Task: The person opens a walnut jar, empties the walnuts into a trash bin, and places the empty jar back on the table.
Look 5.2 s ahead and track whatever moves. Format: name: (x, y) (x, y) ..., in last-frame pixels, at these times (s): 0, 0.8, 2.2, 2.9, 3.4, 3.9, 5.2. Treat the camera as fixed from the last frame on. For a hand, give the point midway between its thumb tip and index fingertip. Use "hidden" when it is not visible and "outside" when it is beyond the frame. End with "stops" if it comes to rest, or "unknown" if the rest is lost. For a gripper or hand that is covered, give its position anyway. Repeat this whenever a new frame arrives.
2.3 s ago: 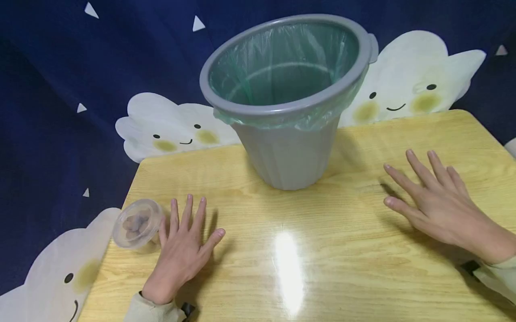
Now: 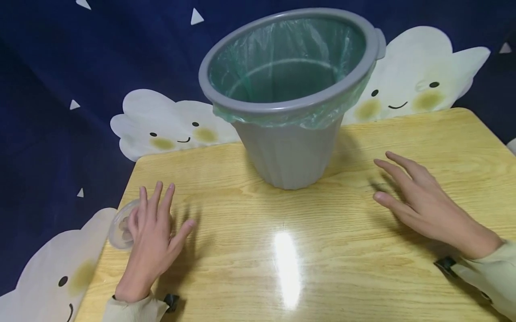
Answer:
left hand: (187, 202) (181, 187) (143, 187) (129, 187) (123, 188) (120, 190) (118, 196)
right hand: (376, 178) (353, 177) (326, 178) (315, 187) (304, 192) (293, 193) (276, 198)

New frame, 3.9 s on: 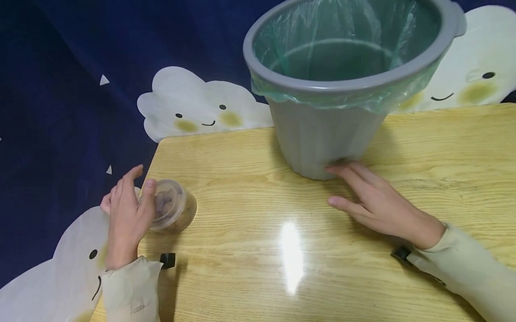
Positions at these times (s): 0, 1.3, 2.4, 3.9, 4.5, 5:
clear plastic walnut jar with lid: (170, 206) (170, 206) (170, 206) (173, 202) (182, 200) (191, 200)
left hand: (150, 171) (146, 177) (149, 181) (162, 182) (173, 181) (182, 181)
right hand: (329, 185) (311, 189) (297, 193) (281, 189) (277, 192) (277, 192)

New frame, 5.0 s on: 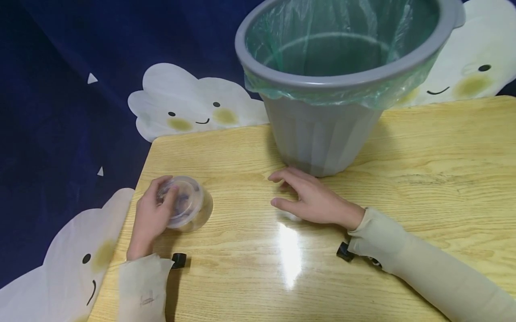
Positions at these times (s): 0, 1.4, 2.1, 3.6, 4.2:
clear plastic walnut jar with lid: (183, 203) (205, 202) (217, 204) (232, 208) hidden
left hand: (176, 181) (199, 179) (212, 181) (227, 185) unknown
right hand: (273, 190) (258, 201) (251, 206) (246, 205) unknown

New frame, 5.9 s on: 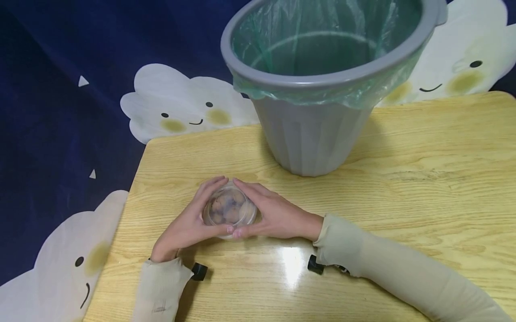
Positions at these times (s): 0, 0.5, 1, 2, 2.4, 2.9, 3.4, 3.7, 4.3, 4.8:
clear plastic walnut jar with lid: (231, 210) (232, 210) (236, 209) (256, 211) (266, 210) (277, 211) (291, 209) (298, 208) (315, 207) (316, 207)
left hand: (233, 203) (232, 208) (237, 208) (258, 206) (266, 207) (280, 207) (293, 206) (299, 204) (314, 204) (315, 203)
right hand: (236, 206) (236, 206) (240, 206) (260, 207) (268, 206) (283, 207) (296, 206) (302, 205) (319, 204) (321, 205)

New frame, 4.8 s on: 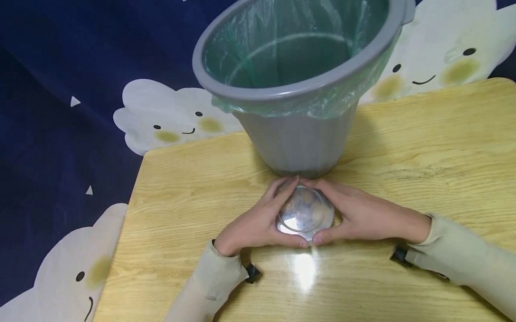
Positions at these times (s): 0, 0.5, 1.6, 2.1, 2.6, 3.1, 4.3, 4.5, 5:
right hand: (309, 210) (313, 209) (315, 209) stops

